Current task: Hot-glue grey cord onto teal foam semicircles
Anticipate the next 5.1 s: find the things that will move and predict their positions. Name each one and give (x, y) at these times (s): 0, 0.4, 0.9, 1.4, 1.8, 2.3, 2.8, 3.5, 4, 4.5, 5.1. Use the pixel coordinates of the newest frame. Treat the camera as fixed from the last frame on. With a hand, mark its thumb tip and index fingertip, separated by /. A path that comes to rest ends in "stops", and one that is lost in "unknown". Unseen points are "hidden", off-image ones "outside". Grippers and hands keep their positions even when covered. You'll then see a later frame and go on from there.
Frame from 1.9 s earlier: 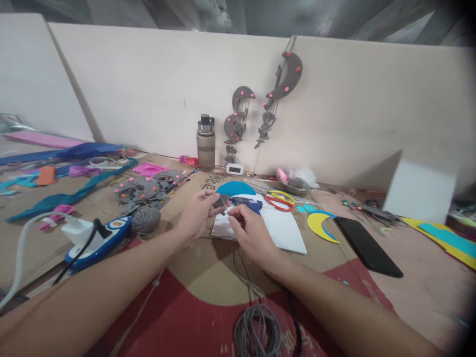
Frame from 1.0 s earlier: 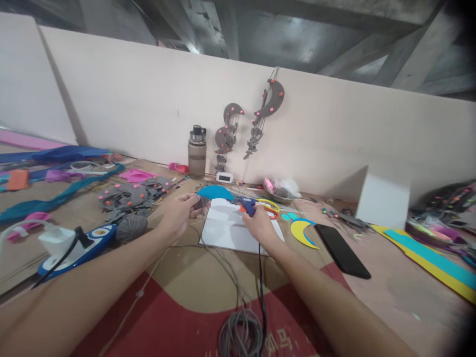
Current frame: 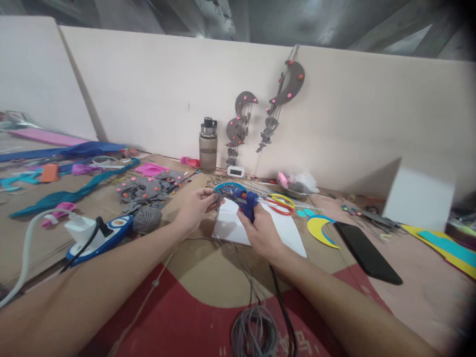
blue hot glue gun: (243, 199) (242, 201) (242, 202) (243, 202) (244, 202) (245, 201) (249, 198) (258, 217) stops
teal foam semicircle with grey piece: (229, 188) (229, 190) (228, 190) (227, 189) (226, 187) (224, 185) (221, 181) (230, 186) (228, 184) (233, 188) (233, 190)
left hand: (221, 195)/(218, 196) (223, 197)/(217, 197) (224, 196)/(217, 197) (220, 195)/(218, 196) (219, 194)/(217, 195) (217, 191)/(215, 191) (212, 187)/(210, 187) (218, 190)/(218, 187) (217, 188)/(217, 187) (219, 191)/(216, 191) (220, 196)/(216, 194)
right hand: (241, 212)/(239, 205) (239, 214)/(238, 209) (240, 215)/(238, 210) (240, 214)/(239, 208) (241, 214)/(240, 207) (242, 213)/(241, 204) (244, 210)/(246, 205) (237, 204)/(243, 202) (223, 194)/(222, 195) (226, 199)/(221, 199) (223, 205)/(219, 205)

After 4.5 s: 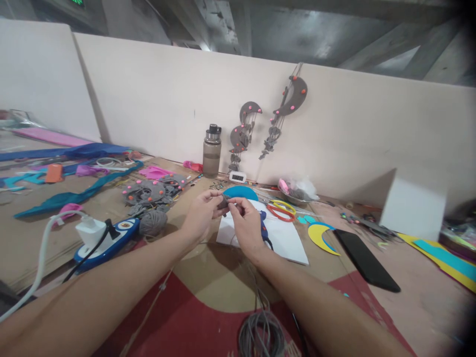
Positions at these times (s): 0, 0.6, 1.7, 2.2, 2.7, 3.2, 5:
teal foam semicircle with grey piece: (239, 194) (238, 195) (240, 196) (240, 196) (240, 195) (240, 195) (222, 195)
left hand: (226, 196)/(223, 196) (226, 201)/(222, 200) (224, 197)/(221, 198) (226, 198)/(223, 199) (223, 198)/(224, 199) (223, 198)/(224, 197) (232, 207)/(228, 207)
right hand: (232, 204)/(227, 204) (229, 210)/(225, 210) (237, 203)/(235, 208) (240, 201)/(238, 208) (238, 201)/(235, 207) (238, 201)/(236, 207) (231, 205)/(228, 208)

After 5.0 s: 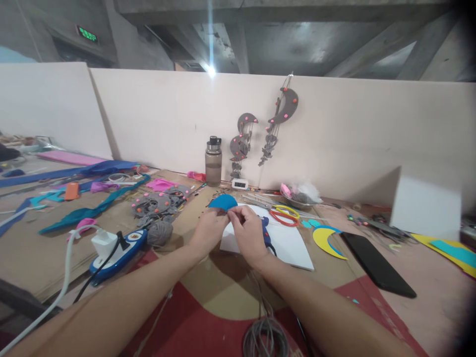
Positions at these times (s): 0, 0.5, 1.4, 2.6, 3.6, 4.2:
teal foam semicircle with grey piece: (222, 203) (221, 200) (222, 198) (207, 195) (211, 199) (214, 201)
left hand: (233, 214)/(229, 215) (233, 212)/(230, 217) (229, 208)/(225, 209) (215, 204)/(213, 202) (219, 209)/(215, 210) (221, 211)/(215, 211)
right hand: (232, 213)/(229, 215) (240, 209)/(238, 206) (240, 208)/(236, 208) (220, 235)/(218, 239) (219, 239)/(217, 237) (219, 239)/(218, 237)

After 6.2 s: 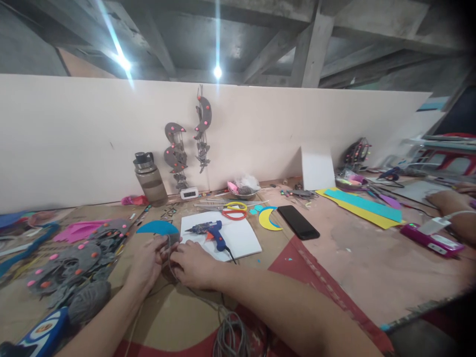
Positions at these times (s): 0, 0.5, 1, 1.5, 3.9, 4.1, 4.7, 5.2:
coiled grey cord: (231, 334) (232, 340) (233, 339) (234, 339) (189, 325) (190, 323) (196, 317) (196, 316)
right hand: (173, 269)/(175, 265) (173, 269)/(173, 268) (174, 269)/(172, 268) (174, 268)/(172, 268) (145, 282)/(148, 281) (157, 276)/(161, 276) (183, 257)/(181, 258) (185, 253)/(181, 256)

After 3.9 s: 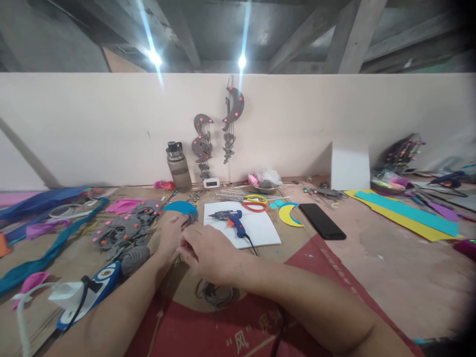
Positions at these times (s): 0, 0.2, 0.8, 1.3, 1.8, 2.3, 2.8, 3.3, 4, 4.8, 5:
blue hot glue gun: (232, 218) (232, 218) (232, 218) (232, 218) (232, 218) (232, 218) (232, 218) (232, 218) (232, 218) (228, 215) (231, 199)
right hand: (181, 251)/(183, 250) (187, 249)/(191, 250) (207, 237)/(205, 238) (209, 234)/(206, 236) (210, 233)/(207, 234) (208, 230)/(203, 233) (206, 231)/(202, 237) (206, 232)/(202, 237) (217, 204)/(213, 205) (235, 225)/(235, 223) (231, 213)/(230, 207)

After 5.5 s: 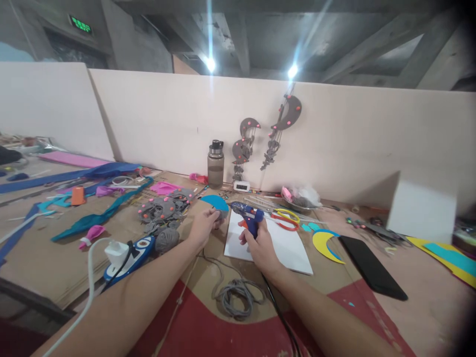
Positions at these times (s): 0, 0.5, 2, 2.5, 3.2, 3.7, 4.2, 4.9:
right hand: (246, 229)/(246, 221) (244, 232)/(243, 226) (243, 233)/(241, 227) (244, 233)/(244, 227) (247, 230)/(249, 224) (244, 232)/(244, 227) (245, 231)/(246, 226) (258, 226)/(259, 225)

